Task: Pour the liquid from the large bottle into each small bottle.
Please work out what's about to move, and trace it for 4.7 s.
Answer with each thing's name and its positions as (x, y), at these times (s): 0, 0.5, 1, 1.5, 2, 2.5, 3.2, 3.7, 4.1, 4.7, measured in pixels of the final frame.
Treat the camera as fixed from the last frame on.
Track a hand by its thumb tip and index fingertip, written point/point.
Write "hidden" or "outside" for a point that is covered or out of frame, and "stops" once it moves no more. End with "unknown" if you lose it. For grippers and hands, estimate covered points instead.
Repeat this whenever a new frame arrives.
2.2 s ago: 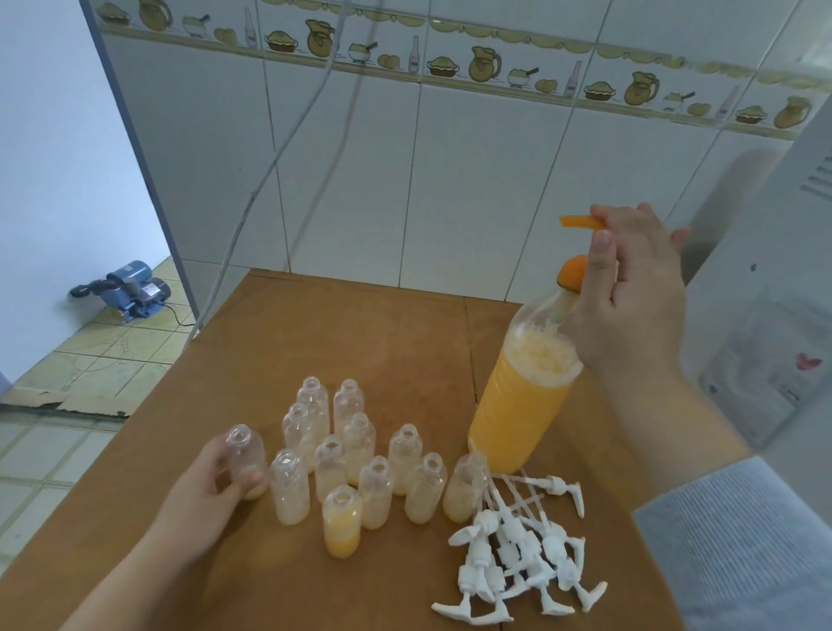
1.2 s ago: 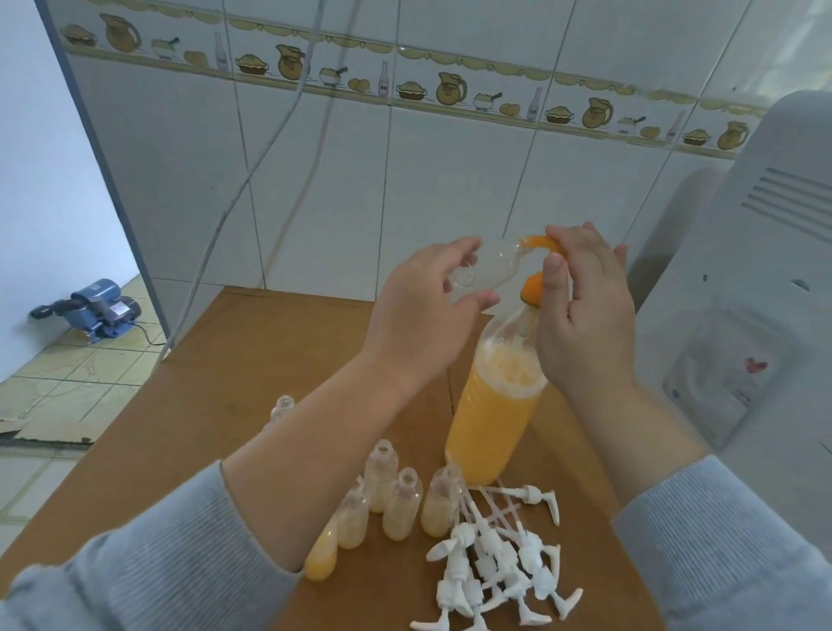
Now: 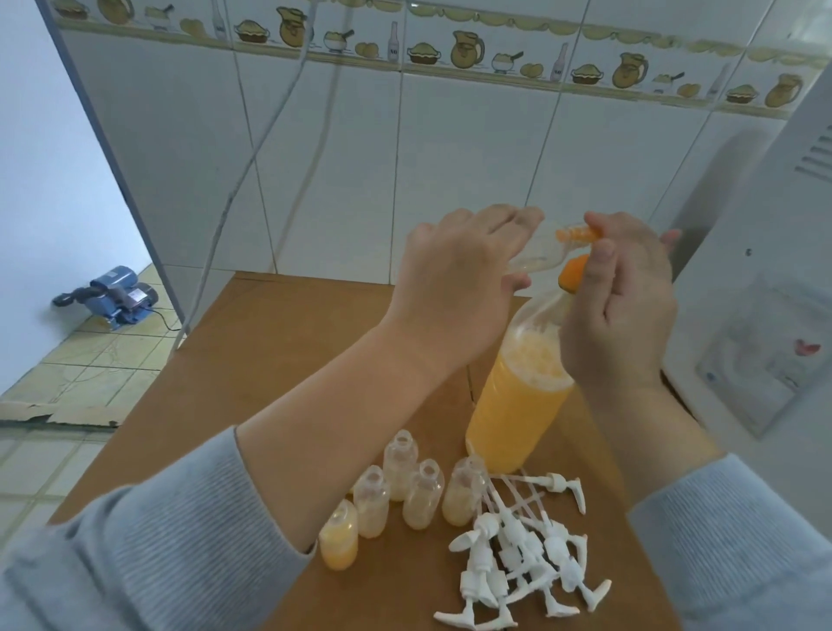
left hand: (519, 274)/(528, 207) (525, 269)/(540, 196) (522, 268)/(538, 196) (529, 272)/(538, 203) (520, 274)/(536, 204) (519, 269)/(539, 199) (516, 280)/(530, 209) (523, 267)/(541, 194) (524, 251)/(545, 178) (526, 257)/(551, 181)
right hand: (609, 241)/(584, 224) (620, 247)/(597, 223) (620, 247)/(591, 227) (612, 247)/(597, 226) (605, 249)/(592, 226) (611, 246)/(602, 218) (601, 261)/(587, 233) (610, 249)/(588, 225) (608, 231)/(592, 208) (603, 244)/(598, 220)

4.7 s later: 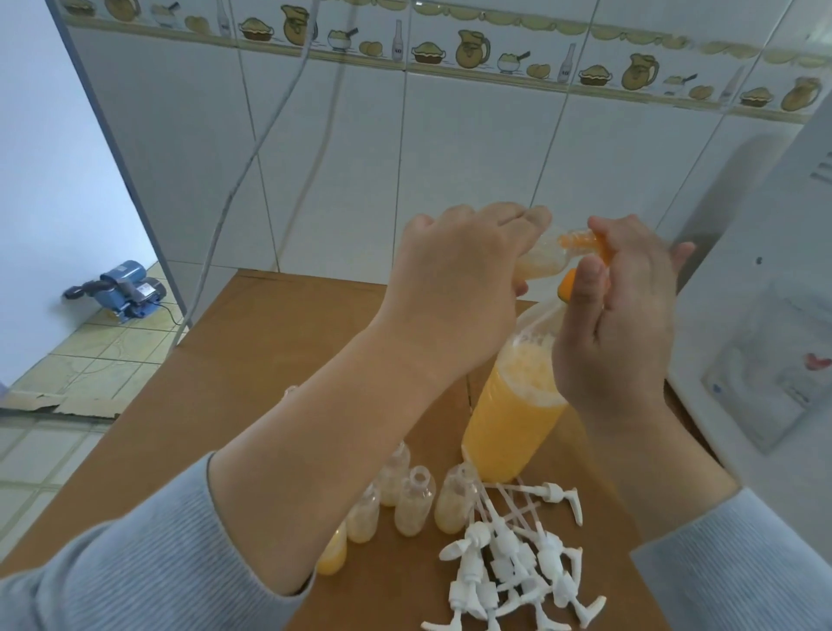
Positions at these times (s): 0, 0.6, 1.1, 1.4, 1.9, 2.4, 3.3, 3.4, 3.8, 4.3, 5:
small clear plastic bottle: (534, 259) (523, 264) (525, 262) (520, 250) (509, 249) (217, 399) (219, 500) (219, 500) (219, 500) hidden hidden
small clear plastic bottle: hidden hidden hidden hidden hidden (268, 505) (268, 505) (268, 505) (275, 510) (387, 270) (517, 244)
left hand: (521, 262)/(548, 184) (510, 267)/(536, 193) (510, 267)/(536, 193) (513, 263)/(532, 186) (514, 274)/(521, 203) (251, 405)/(249, 351) (264, 544)/(230, 492) (277, 530)/(246, 475) (294, 520)/(272, 494) (411, 297)/(382, 246) (508, 260)/(515, 199)
right hand: (600, 250)/(597, 225) (585, 250)/(586, 231) (574, 250)/(585, 229) (589, 236)/(587, 211) (605, 232)/(589, 203) (594, 228)/(592, 201) (590, 230)/(595, 200) (592, 229)/(596, 200) (592, 231)/(596, 202) (592, 236)/(595, 203) (592, 248)/(593, 216)

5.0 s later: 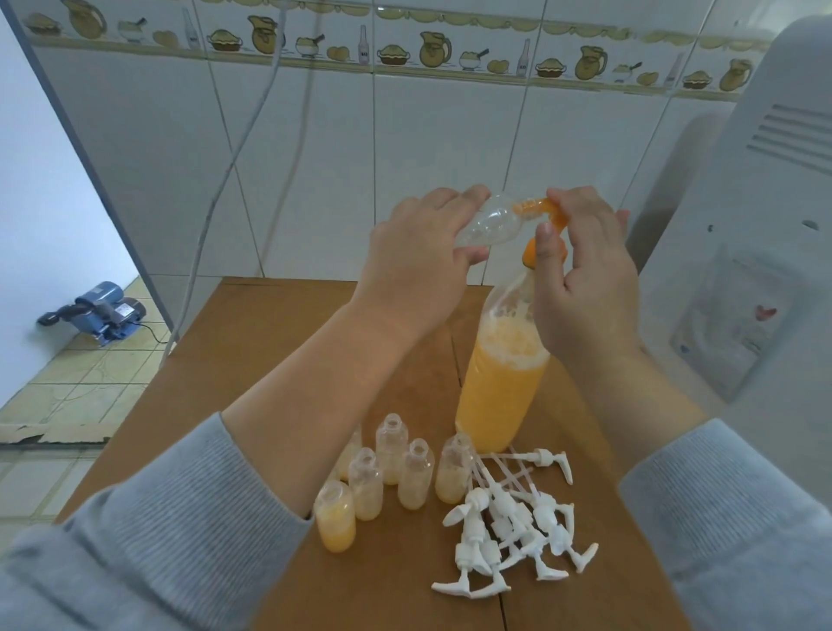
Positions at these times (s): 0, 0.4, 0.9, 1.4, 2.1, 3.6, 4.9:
left hand: (482, 237)/(483, 182) (477, 230)/(489, 169) (476, 231)/(494, 172) (472, 237)/(492, 176) (478, 231)/(501, 163) (475, 242)/(493, 177) (477, 251)/(496, 183)
right hand: (553, 219)/(553, 192) (565, 207)/(555, 182) (565, 215)/(551, 193) (560, 217)/(548, 195) (552, 213)/(560, 185) (549, 214)/(552, 189) (557, 234)/(554, 202)

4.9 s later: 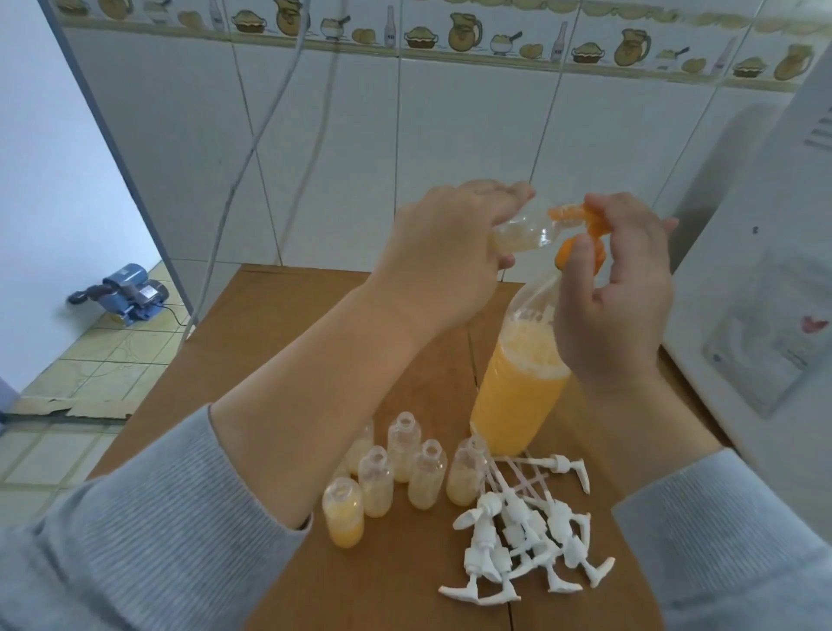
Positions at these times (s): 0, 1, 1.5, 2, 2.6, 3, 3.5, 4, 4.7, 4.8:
small clear plastic bottle: (521, 230) (528, 224) (520, 225) (282, 371) (285, 496) (287, 495) (283, 495) hidden hidden hidden
small clear plastic bottle: (376, 481) (376, 481) (376, 481) (376, 481) (376, 481) (376, 481) (378, 458) (380, 430) (508, 227) (515, 220)
left hand: (502, 247)/(527, 175) (510, 246)/(535, 171) (514, 246)/(525, 166) (321, 378)/(300, 343) (309, 511)/(294, 477) (310, 473)/(297, 437) (412, 459)/(378, 449) (420, 435)/(388, 408) (525, 244)/(509, 186) (526, 239)/(517, 174)
right hand: (592, 233)/(590, 197) (598, 232)/(599, 188) (602, 206)/(597, 176) (576, 224)/(588, 174) (581, 232)/(594, 178) (580, 231)/(595, 174) (580, 228)/(593, 172) (579, 228)/(595, 175) (574, 237)/(590, 176) (573, 241)/(589, 180)

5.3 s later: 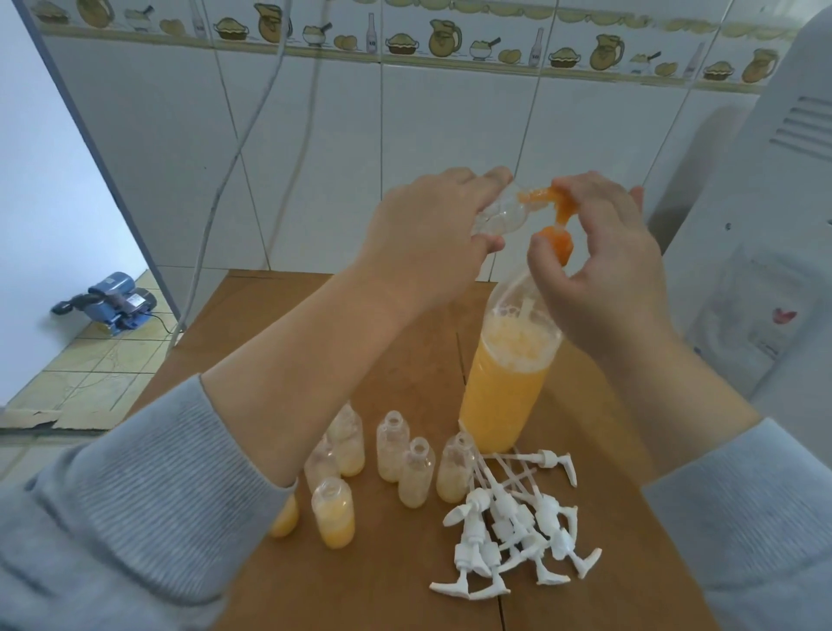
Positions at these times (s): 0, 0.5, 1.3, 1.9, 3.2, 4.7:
small clear plastic bottle: (497, 216) (501, 223) (514, 227) (504, 230) (503, 230) (502, 237)
left hand: (502, 226)/(507, 162) (502, 236)/(513, 175) (513, 240)/(525, 179) (501, 244)/(514, 190) (504, 244)/(512, 188) (504, 251)/(512, 196)
right hand: (543, 229)/(559, 176) (575, 219)/(564, 191) (572, 229)/(577, 198) (562, 229)/(562, 203) (566, 225)/(562, 202) (559, 238)/(562, 209)

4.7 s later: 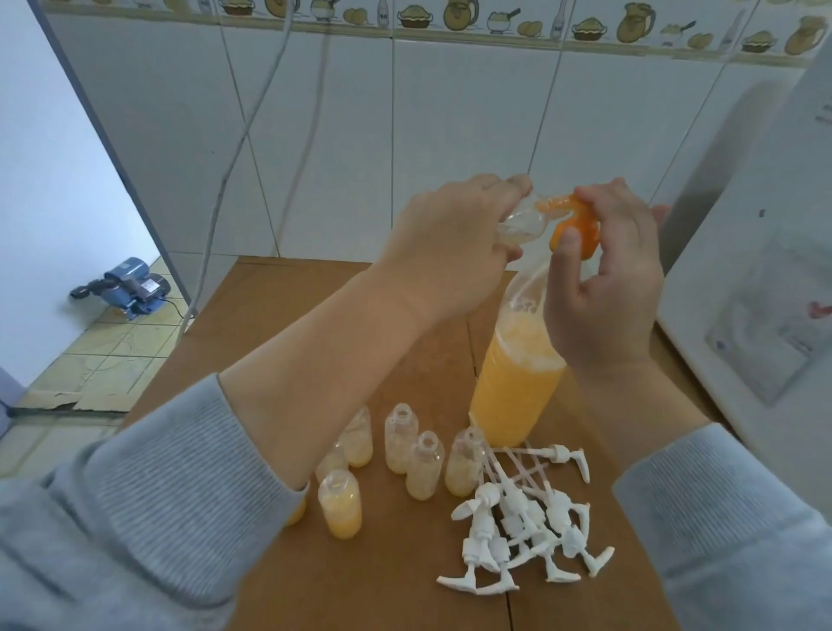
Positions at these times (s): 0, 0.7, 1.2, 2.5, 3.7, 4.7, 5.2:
small clear plastic bottle: (519, 224) (521, 210) (524, 222) (401, 499) hidden (382, 506) (382, 506)
small clear plastic bottle: (465, 462) (465, 462) (465, 462) (465, 462) hidden (509, 215) (517, 210)
left hand: (520, 238)/(530, 179) (522, 227)/(533, 168) (522, 237)/(531, 178) (426, 503)/(421, 452) (471, 428)/(479, 418) (522, 238)/(508, 183) (540, 223)/(507, 199)
right hand: (581, 225)/(585, 193) (594, 208)/(585, 180) (586, 227)/(587, 189) (598, 199)/(594, 159) stops

